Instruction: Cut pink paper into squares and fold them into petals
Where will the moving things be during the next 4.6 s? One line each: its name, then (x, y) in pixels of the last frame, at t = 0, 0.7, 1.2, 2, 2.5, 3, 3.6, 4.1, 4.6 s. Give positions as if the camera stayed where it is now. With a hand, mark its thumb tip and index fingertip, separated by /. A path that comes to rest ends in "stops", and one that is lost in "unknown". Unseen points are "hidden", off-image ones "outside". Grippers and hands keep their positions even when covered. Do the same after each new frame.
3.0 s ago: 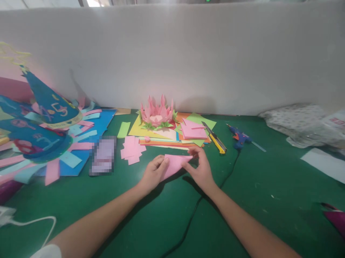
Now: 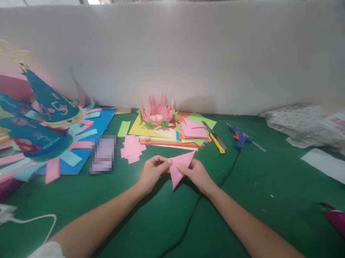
pink paper square: (179, 166) (175, 164) (176, 168) (178, 175) (180, 184) (180, 185) (180, 184) (180, 183) (176, 170)
left hand: (173, 161)/(169, 163) (171, 158)/(164, 163) (174, 167)/(169, 164) (173, 173)/(176, 177) (178, 180)/(186, 179) (176, 181)/(187, 177) (175, 180)/(186, 175) (175, 180)/(185, 177) (174, 168)/(179, 160)
right hand: (176, 166)/(174, 161) (177, 162)/(181, 167) (176, 165)/(181, 170) (178, 163)/(180, 167) (180, 161)/(181, 164) (182, 159)/(182, 164) (179, 160)/(181, 166) (181, 161)/(184, 164) (179, 160)/(179, 163)

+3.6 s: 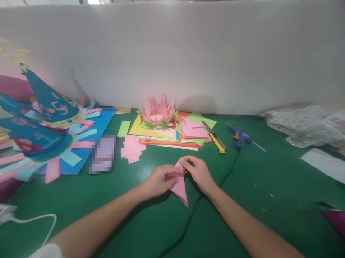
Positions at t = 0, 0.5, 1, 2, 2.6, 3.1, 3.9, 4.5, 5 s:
pink paper square: (180, 183) (180, 183) (176, 170) (169, 159) (171, 155) (173, 163) stops
left hand: (175, 179)/(186, 174) (175, 180)/(185, 176) (174, 168)/(179, 160) (167, 155)/(166, 148) (168, 156)/(163, 142) (174, 166)/(171, 153) (160, 165)/(168, 166) (169, 162)/(171, 157) (171, 163)/(172, 163)
right hand: (179, 160)/(180, 165) (181, 161)/(184, 164) (179, 160)/(179, 163) (176, 168)/(178, 157) (176, 166)/(178, 160) (182, 158)/(179, 160) (191, 154)/(184, 152) (181, 163)/(180, 155) (177, 166)/(177, 162)

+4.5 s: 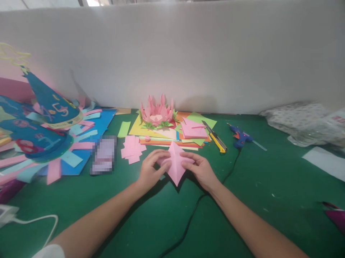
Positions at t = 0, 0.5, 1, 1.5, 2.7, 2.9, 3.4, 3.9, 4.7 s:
pink paper square: (175, 163) (173, 163) (175, 166) (174, 170) (176, 181) (175, 181) (178, 176) (173, 172) (173, 172)
left hand: (169, 163)/(171, 157) (171, 163)/(172, 163) (173, 166)/(175, 165) (174, 167)/(176, 166) (172, 170)/(174, 172) (172, 171)/(173, 173) (174, 166)/(173, 168) (176, 165)/(173, 163) (175, 164)/(172, 165)
right hand: (181, 163)/(180, 155) (177, 166)/(177, 162) (178, 165)/(176, 164) (179, 166)/(177, 166) (177, 171)/(176, 174) (175, 171)/(175, 175) (178, 165)/(176, 167) (176, 166)/(175, 162) (176, 165)/(177, 161)

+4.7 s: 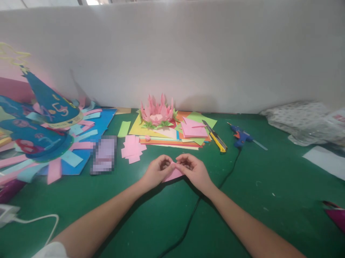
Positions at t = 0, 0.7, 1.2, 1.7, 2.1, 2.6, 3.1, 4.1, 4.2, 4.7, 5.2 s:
pink paper square: (174, 172) (175, 169) (176, 166) (174, 166) (173, 173) (173, 175) (173, 175) (177, 171) (177, 171) (177, 172) (182, 163)
right hand: (176, 164)/(177, 161) (176, 165)/(176, 158) (175, 168)/(175, 159) (182, 164)/(179, 159) (179, 165)/(179, 161) (177, 166)/(178, 165) (178, 166)/(179, 167) (177, 165)/(181, 160) (177, 164)/(179, 160) (177, 165)/(177, 167) (190, 155)/(190, 158)

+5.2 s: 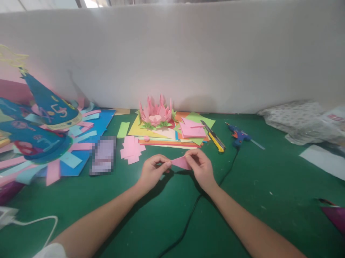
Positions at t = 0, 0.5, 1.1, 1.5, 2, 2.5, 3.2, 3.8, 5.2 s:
pink paper square: (181, 163) (174, 170) (173, 161) (173, 161) (173, 161) (173, 164) (171, 167) (172, 168) (170, 172)
left hand: (172, 162)/(169, 166) (178, 171)/(175, 161) (172, 164)/(172, 163) (171, 161)/(172, 157) (170, 159)/(172, 157) (172, 161)/(174, 160) (174, 166)/(170, 155) (174, 162)/(173, 161) (174, 161)/(171, 164)
right hand: (188, 155)/(188, 158) (176, 163)/(176, 163) (177, 163)/(180, 161) (180, 162)/(178, 159) (178, 163)/(176, 158) (179, 162)/(177, 157) (181, 162)/(177, 160) (181, 163)/(178, 161) (180, 163)/(175, 163)

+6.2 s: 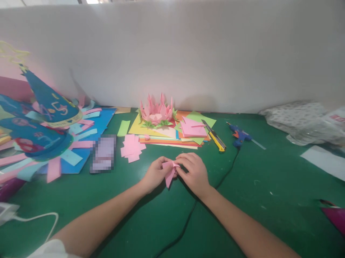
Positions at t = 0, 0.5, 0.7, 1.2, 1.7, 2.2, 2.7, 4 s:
left hand: (176, 162)/(173, 164) (175, 161)/(172, 164) (175, 162)/(173, 164) (173, 162)/(173, 162) (174, 161)/(174, 164) (175, 162)/(175, 167) (174, 161)/(175, 163) (174, 171)/(176, 162)

